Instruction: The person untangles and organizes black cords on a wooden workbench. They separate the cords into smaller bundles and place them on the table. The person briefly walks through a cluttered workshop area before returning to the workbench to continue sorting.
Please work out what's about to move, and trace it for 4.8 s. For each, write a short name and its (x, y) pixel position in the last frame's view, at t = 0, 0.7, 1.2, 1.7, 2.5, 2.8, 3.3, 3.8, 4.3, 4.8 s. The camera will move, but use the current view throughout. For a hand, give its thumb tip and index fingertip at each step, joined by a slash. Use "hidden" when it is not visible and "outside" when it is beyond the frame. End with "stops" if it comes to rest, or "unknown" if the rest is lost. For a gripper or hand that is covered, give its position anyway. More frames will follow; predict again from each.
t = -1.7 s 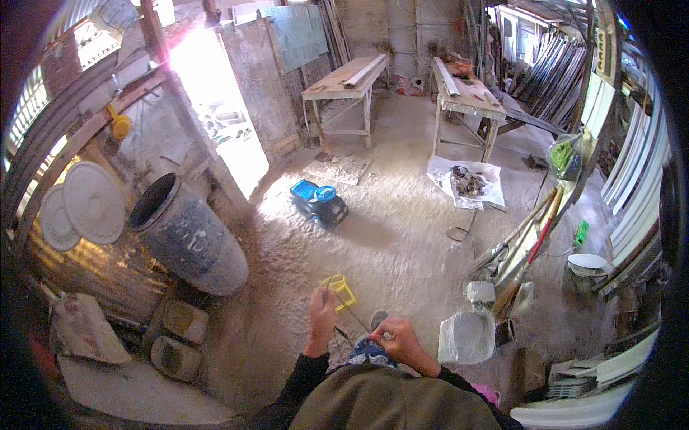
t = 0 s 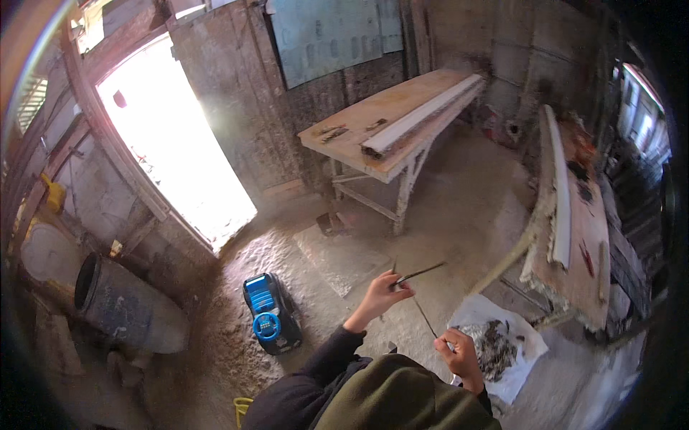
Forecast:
thin black cord: (415, 298) (441, 154) (464, 115) (497, 117) (537, 123) (541, 122) (548, 124) (555, 131) (561, 146) (567, 145)
left hand: (407, 293)/(402, 289) (438, 153)/(432, 153) (469, 119)/(467, 117) (498, 119)/(499, 120) (536, 124)/(536, 125) (539, 121)/(539, 122) (544, 123)/(544, 124) (550, 131)/(550, 132) (554, 145)/(555, 147) (565, 145)/(564, 146)
right hand: (436, 342)/(439, 345) (466, 171)/(468, 177) (485, 131)/(486, 136) (521, 141)/(520, 144) (540, 124)/(543, 125) (543, 123)/(543, 128) (549, 125)/(548, 126) (563, 132)/(566, 135) (566, 146)/(570, 148) (565, 143)/(566, 145)

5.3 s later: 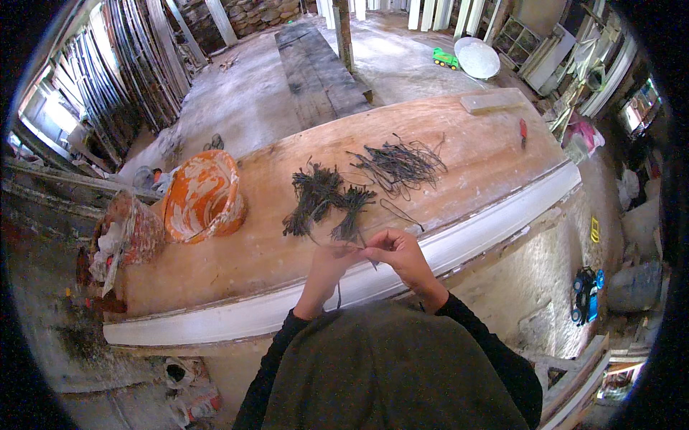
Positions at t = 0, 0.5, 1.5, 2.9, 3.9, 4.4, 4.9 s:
thin black cord: (353, 248) (350, 250) (341, 249) (349, 261) (340, 261) (343, 252) (347, 254)
left hand: (361, 253)/(361, 253) (355, 254)/(355, 257) (345, 247)/(350, 251) (353, 263)/(348, 260) (353, 260)/(349, 252) (353, 260)/(331, 240) (353, 263)/(335, 244)
right hand: (367, 253)/(369, 247) (362, 261)/(364, 256) (364, 265)/(362, 258) (363, 268)/(359, 266) (361, 256)/(363, 252) stops

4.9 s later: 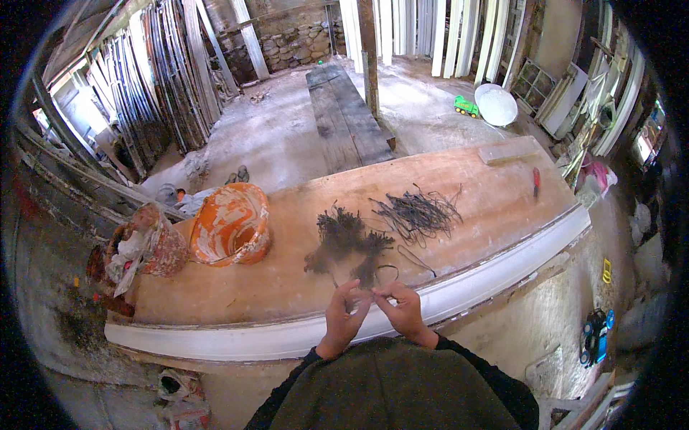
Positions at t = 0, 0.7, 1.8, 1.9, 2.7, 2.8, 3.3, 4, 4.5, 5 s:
thin black cord: (364, 292) (353, 296) (357, 300) (358, 302) (381, 330) (386, 340) (431, 379) (542, 389) (561, 382) (566, 367)
left hand: (368, 301)/(354, 282) (369, 299)/(369, 295) (366, 303)/(367, 300) (365, 303)/(366, 302) (381, 327)/(384, 317) (389, 335)/(389, 328) (428, 376)/(431, 373) (541, 385)/(544, 382) (563, 380)/(560, 382) (568, 367)/(567, 360)
right hand: (376, 298)/(376, 292) (380, 296)/(374, 293) (374, 303)/(372, 296) (371, 304)/(370, 297) (390, 331)/(398, 324) (397, 342)/(405, 334) (434, 388)/(439, 376) (545, 394)/(547, 395) (558, 388)/(559, 392) (562, 374)/(566, 370)

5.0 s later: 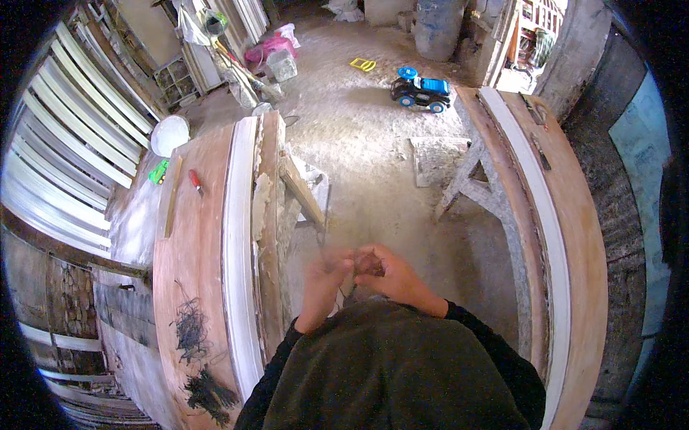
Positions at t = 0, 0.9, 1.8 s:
thin black cord: (351, 264) (386, 240) (412, 180)
left hand: (352, 263)/(345, 255) (363, 248)/(366, 252) (407, 197)/(400, 201)
right hand: (356, 275)/(358, 261) (417, 228)/(407, 232) (424, 168)/(420, 158)

